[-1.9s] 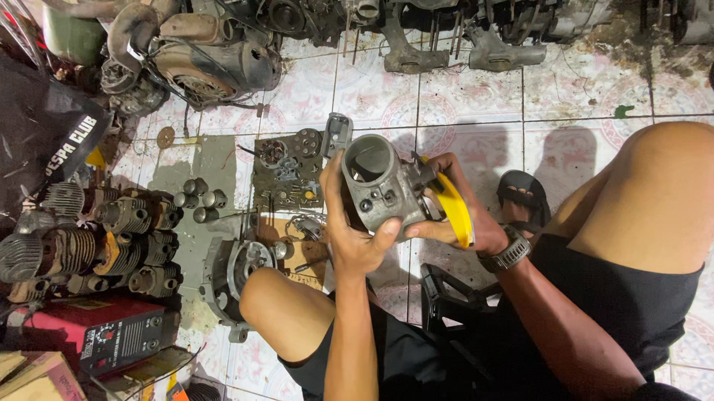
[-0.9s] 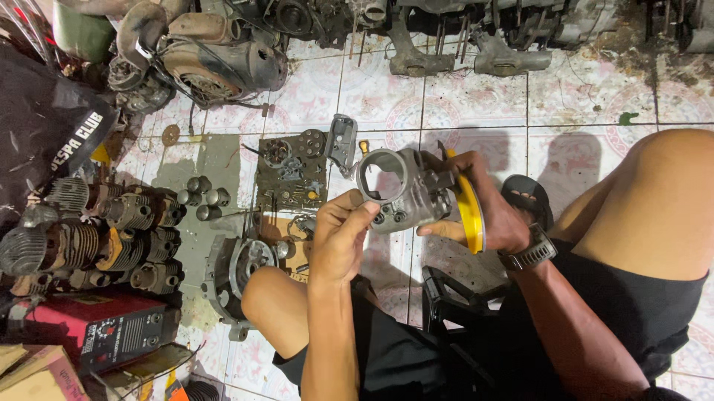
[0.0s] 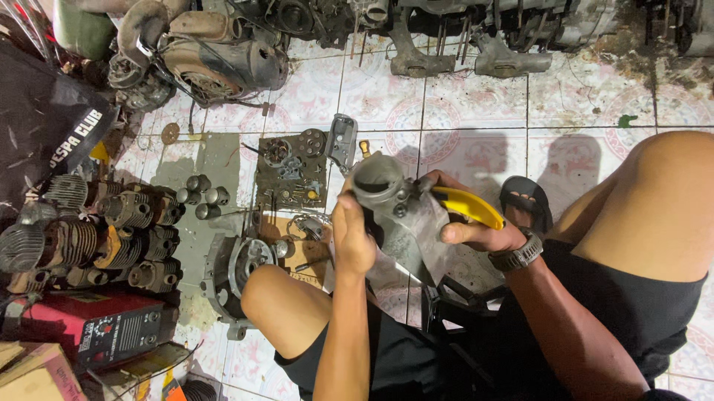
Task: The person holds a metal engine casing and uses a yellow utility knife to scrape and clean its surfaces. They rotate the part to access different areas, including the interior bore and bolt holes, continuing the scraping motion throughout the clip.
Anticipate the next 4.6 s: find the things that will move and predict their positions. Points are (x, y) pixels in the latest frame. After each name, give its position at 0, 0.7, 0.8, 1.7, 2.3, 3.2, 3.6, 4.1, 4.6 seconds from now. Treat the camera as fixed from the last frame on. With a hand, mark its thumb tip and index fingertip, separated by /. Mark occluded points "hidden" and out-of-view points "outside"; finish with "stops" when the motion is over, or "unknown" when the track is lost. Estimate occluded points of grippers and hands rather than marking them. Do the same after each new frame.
grey metal engine casing with round bore: (399, 217) (383, 206) stops
yellow utility knife: (466, 205) (506, 247) (499, 252) (484, 264) (490, 248) (476, 259) (481, 255) (479, 265) (479, 272)
left hand: (341, 200)/(375, 166) (345, 236)/(354, 179) (344, 236)/(355, 179) (346, 233)/(356, 183) (338, 224)/(361, 178) (341, 238)/(350, 176) (344, 246)/(347, 180) (352, 263)/(350, 181) (359, 261)/(350, 182)
right hand: (442, 240)/(421, 198) (447, 237)/(444, 218) (440, 242)/(435, 223) (425, 247)/(420, 220) (433, 231)/(432, 213) (418, 244)/(419, 222) (426, 238)/(428, 224) (422, 245)/(421, 226) (424, 253)/(418, 228)

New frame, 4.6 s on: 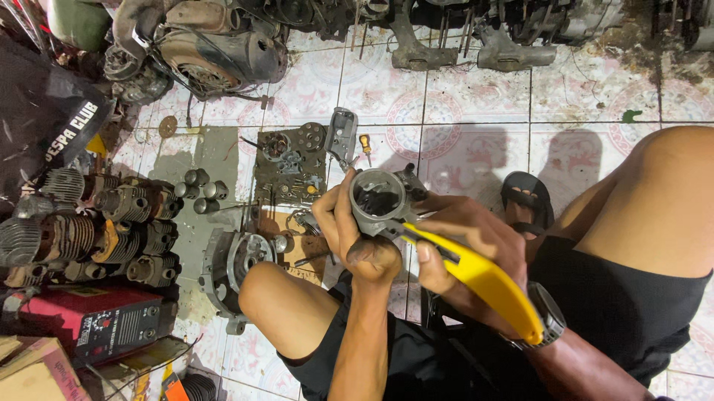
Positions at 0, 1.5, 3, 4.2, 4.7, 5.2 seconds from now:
grey metal engine casing with round bore: (386, 203) (380, 207) (373, 220) stops
yellow utility knife: (481, 274) (496, 270) (471, 305) (513, 274) (514, 251) (497, 271)
left hand: (357, 262)/(348, 180) (334, 252)/(342, 186) (327, 272)/(336, 209) (315, 264)/(341, 202) (324, 254)/(348, 198) (322, 256)/(344, 198)
right hand: (424, 255)/(419, 228) (435, 250)/(434, 229) (422, 272)/(434, 247) (440, 253)/(444, 233) (437, 241)/(443, 230) (429, 249)/(438, 232)

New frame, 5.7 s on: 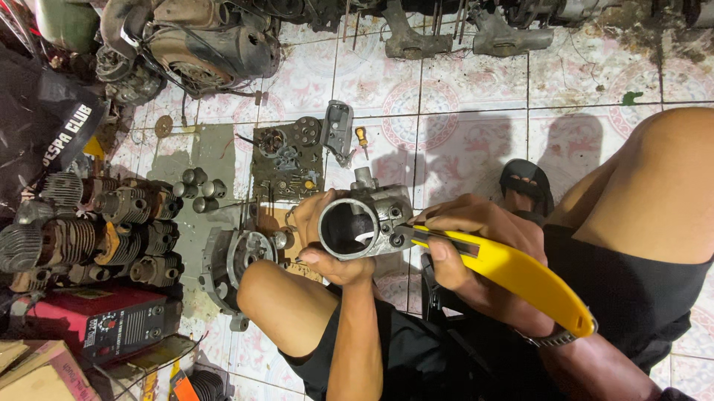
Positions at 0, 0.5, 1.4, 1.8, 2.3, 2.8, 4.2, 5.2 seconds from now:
yellow utility knife: (504, 268) (501, 275) (494, 264) (473, 275) (445, 230) (434, 221) (444, 218) (446, 214)
left hand: (306, 259)/(335, 201) (305, 261)/(336, 204) (296, 256)/(331, 201) (308, 263)/(333, 204) (306, 253)/(332, 200) (302, 243)/(331, 197) (323, 231)/(346, 192) (329, 228)/(350, 189)
right hand: (433, 249)/(431, 231) (432, 256)/(427, 233) (427, 254)/(426, 226) (415, 257)/(410, 225) (400, 231)/(402, 215) (400, 220)/(393, 206) (432, 231)/(397, 206) (450, 210)/(403, 201)

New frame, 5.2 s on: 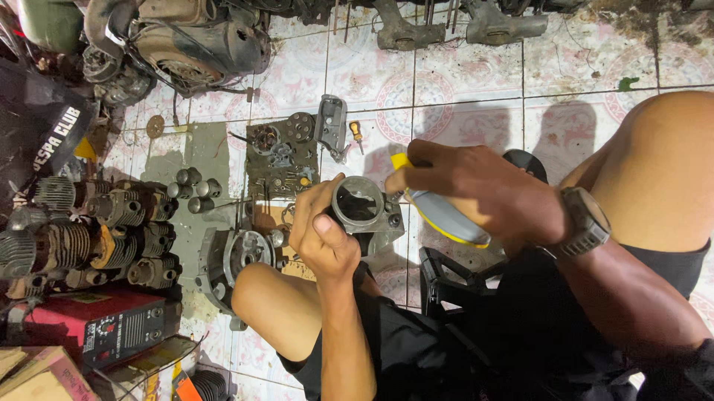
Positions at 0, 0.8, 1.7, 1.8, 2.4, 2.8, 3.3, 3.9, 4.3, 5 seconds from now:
yellow utility knife: (440, 208) (441, 196) (440, 198) (443, 197) (442, 192) (441, 197) (444, 194) (440, 195) (438, 194) (437, 184)
left hand: (319, 226)/(341, 186) (322, 221)/(344, 184) (329, 217)/(348, 183) (327, 215)/(349, 184) (327, 214)/(349, 184) (331, 215)/(352, 184) (330, 213)/(351, 184) (337, 206)/(356, 178) stops
right hand: (443, 204)/(396, 196) (402, 216)/(398, 196) (407, 208)/(398, 191) (408, 210)/(397, 194) (412, 205)/(400, 192) (411, 205)/(399, 194) (407, 212)/(400, 190) (417, 205)/(407, 191) (415, 199)/(397, 191) (405, 204)/(402, 187)

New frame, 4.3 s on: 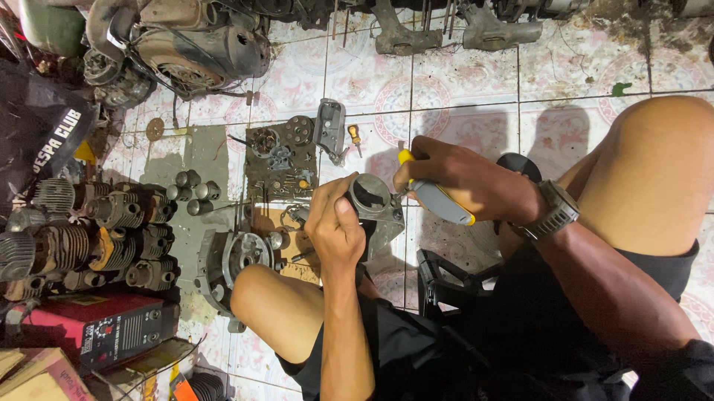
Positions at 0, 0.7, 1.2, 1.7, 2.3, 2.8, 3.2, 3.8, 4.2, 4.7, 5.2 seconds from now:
grey metal engine casing with round bore: (375, 211) (370, 210) (374, 209) (356, 213) (345, 226) (351, 217) (362, 201) (361, 206) (363, 231) (363, 248) (367, 255)
yellow utility knife: (434, 195) (433, 186) (434, 190) (439, 164) (422, 145) (422, 220) (431, 228) (566, 242) (515, 251) (503, 259) (509, 235)
left hand: (339, 206)/(356, 180) (336, 201)/(352, 179) (340, 199)/(357, 180) (296, 226)/(341, 194) (281, 219)/(334, 198) (285, 174)/(329, 174) (335, 242)/(325, 169) (306, 210)/(304, 178) (291, 250)/(323, 175) (302, 250)/(319, 170) (314, 246)/(325, 177)
right hand: (412, 200)/(394, 192) (402, 205)/(399, 189) (419, 195)/(394, 183) (415, 188)/(417, 169) (409, 134)/(407, 133) (378, 271)/(402, 203) (370, 271)/(422, 217) (576, 230)/(508, 161) (426, 238)/(449, 208) (411, 239)/(429, 220) (411, 228)/(421, 217)

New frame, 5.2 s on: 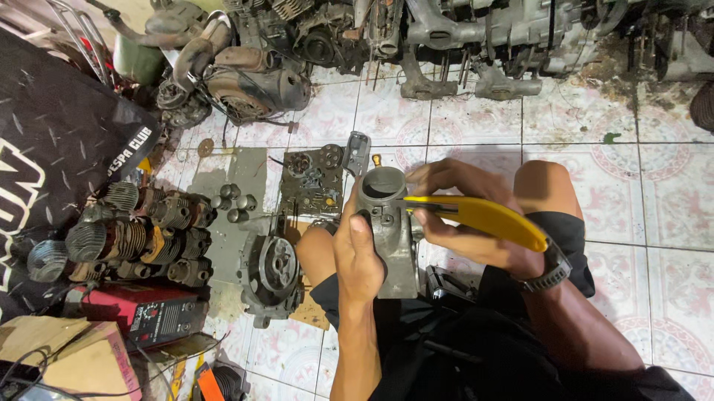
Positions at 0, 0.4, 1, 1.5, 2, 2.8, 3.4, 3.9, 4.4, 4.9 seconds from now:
yellow utility knife: (477, 215) (473, 209) (462, 197) (463, 198) (460, 204) (457, 204) (455, 196) (464, 191) (466, 193) (465, 199)
left hand: (357, 220)/(364, 181) (356, 214)/(368, 178) (354, 209)/(371, 180) (355, 205)/(368, 178) (350, 210)/(373, 181) (352, 206)/(377, 184) (361, 199)/(390, 196) (361, 197)/(388, 203) (351, 203)/(389, 203) (349, 205)/(384, 201)
right hand: (420, 209)/(426, 202) (411, 212)/(415, 200) (411, 213)/(408, 208) (409, 213)/(417, 209) (404, 219)/(416, 217) (411, 218)/(399, 214) (409, 208)/(400, 203) (414, 202)/(414, 203) (413, 216)/(403, 201) (414, 219)/(401, 200)

